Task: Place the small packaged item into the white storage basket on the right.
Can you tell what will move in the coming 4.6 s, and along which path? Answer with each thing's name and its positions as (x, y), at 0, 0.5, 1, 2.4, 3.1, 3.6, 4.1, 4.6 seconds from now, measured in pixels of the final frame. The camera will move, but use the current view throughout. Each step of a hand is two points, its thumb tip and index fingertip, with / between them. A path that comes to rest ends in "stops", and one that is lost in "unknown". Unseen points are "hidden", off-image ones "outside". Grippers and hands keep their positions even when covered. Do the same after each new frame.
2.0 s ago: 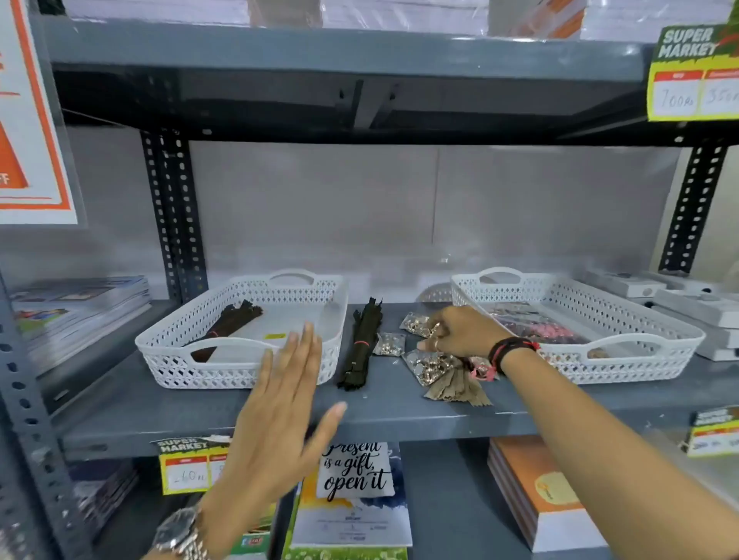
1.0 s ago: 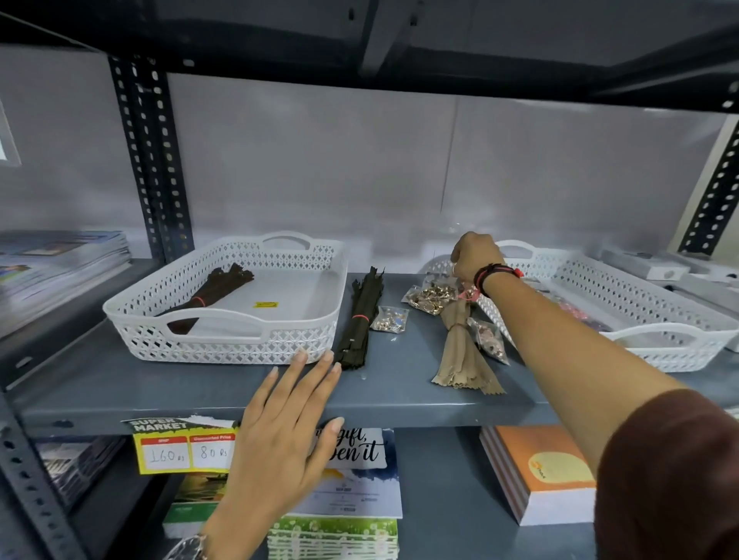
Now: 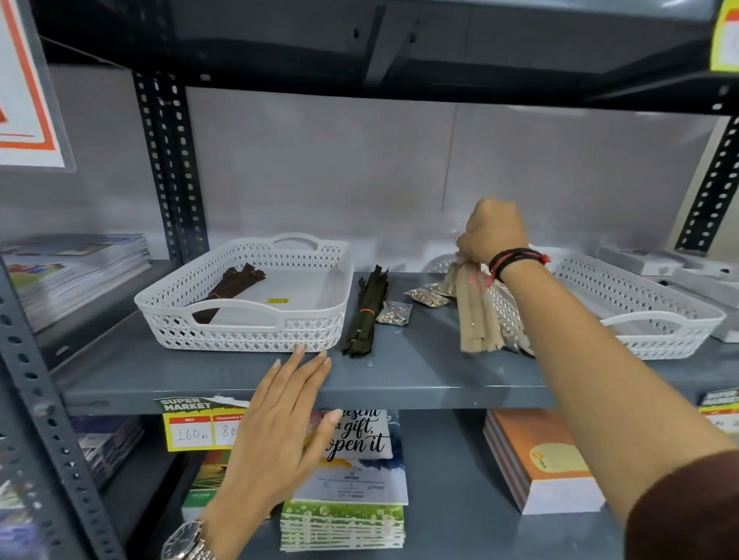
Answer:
beige bundle of strips: (475, 300) (374, 322) stops
small packet of blue and silver beads: (395, 313) (395, 313) (395, 313) (444, 313) stops
small packet of pinkish beads: (516, 338) (516, 338) (516, 338) (478, 337) (472, 334) (487, 271) (539, 307) (522, 317)
left hand: (336, 406)/(325, 361) (335, 413)/(321, 363) (336, 414)/(319, 365) (336, 412)/(322, 370) (378, 411)/(359, 362) (438, 414)/(414, 363) (502, 383)/(462, 345) (488, 384)/(453, 351)
right hand: (473, 240)/(475, 240) (368, 273)/(372, 270) (396, 321)/(393, 302) (500, 341)/(465, 327) (475, 337)/(473, 325) (501, 261)/(505, 257) (577, 304)/(569, 303) (570, 266)/(556, 263)

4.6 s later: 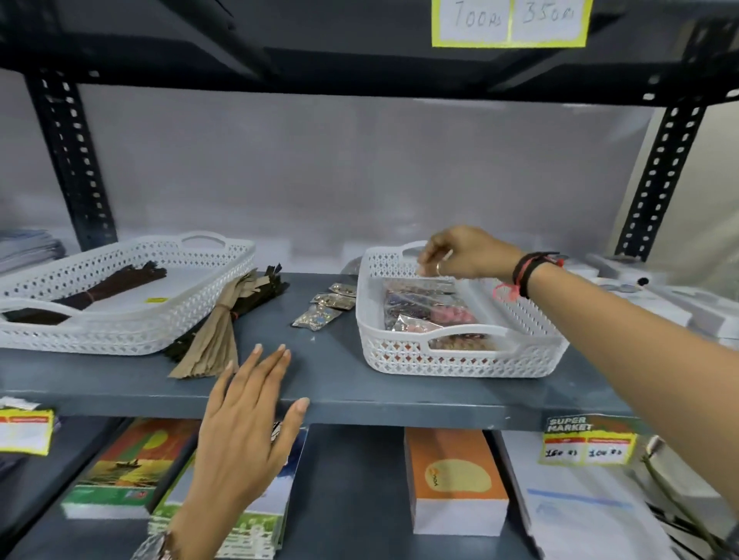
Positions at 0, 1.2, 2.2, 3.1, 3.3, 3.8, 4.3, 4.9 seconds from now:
small packet of blue and silver beads: (316, 318) (320, 313) (458, 339) (466, 343) stops
left hand: (299, 398)/(283, 360) (294, 402)/(289, 375) stops
right hand: (430, 271)/(422, 268) (325, 294)/(315, 296) (470, 305)/(449, 320) (402, 331)/(418, 331) (407, 317)/(410, 314) (417, 321)/(413, 317) (464, 320)/(441, 317) (340, 274)/(332, 273)

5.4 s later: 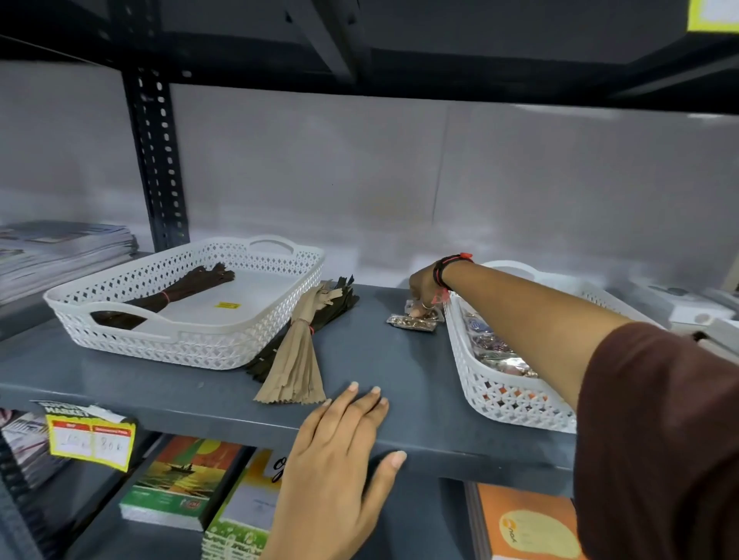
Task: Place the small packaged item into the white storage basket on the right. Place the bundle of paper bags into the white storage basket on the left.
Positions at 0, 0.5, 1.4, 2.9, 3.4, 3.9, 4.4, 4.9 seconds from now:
small packet of gold beads: (412, 323) (412, 323) (412, 323) (516, 245) (573, 354) (565, 354) hidden hidden
small packet of silvery gold beads: (421, 309) (429, 261) (505, 338) (507, 338) (507, 338) (507, 338) hidden hidden
left hand: (396, 442)/(386, 409) (397, 444)/(384, 410) (400, 445)/(385, 414) (399, 447)/(380, 410) (398, 448)/(379, 410) (356, 443)/(338, 390) (183, 428)/(188, 377) (113, 430)/(145, 379)
right hand: (429, 301)/(431, 300) (446, 249)/(432, 241) (493, 344)/(479, 335) (531, 242)/(516, 242) (568, 350)/(563, 349) (489, 279)/(489, 279) (308, 308)/(325, 308) (301, 293)/(321, 292)

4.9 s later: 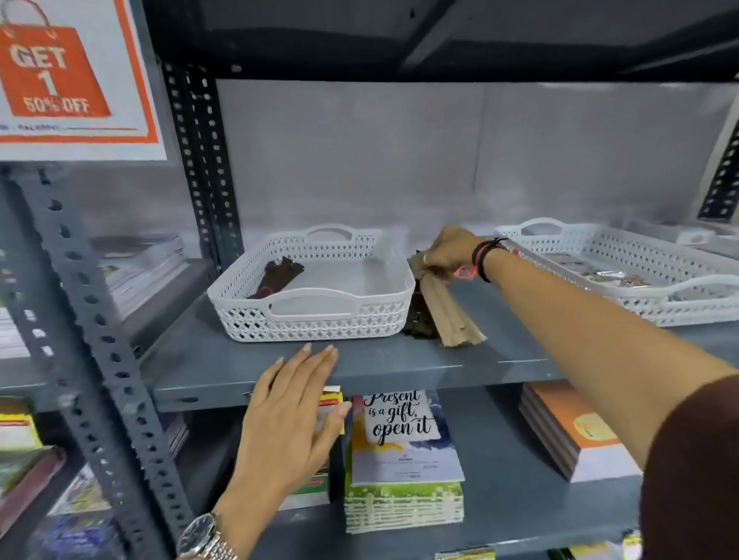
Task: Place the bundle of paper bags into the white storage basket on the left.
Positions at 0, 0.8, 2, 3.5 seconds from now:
beige bundle of strips: (442, 303) (314, 280) (314, 288) (314, 288)
dark olive bundle of strips: (418, 312) (418, 312) (422, 299) (351, 278)
left hand: (339, 396)/(329, 355) (299, 396)/(294, 359) (307, 396)/(292, 363) (309, 404)/(293, 362)
right hand: (418, 262)/(432, 260) (317, 257)/(324, 253) (410, 292)/(418, 289) (362, 280)/(366, 271)

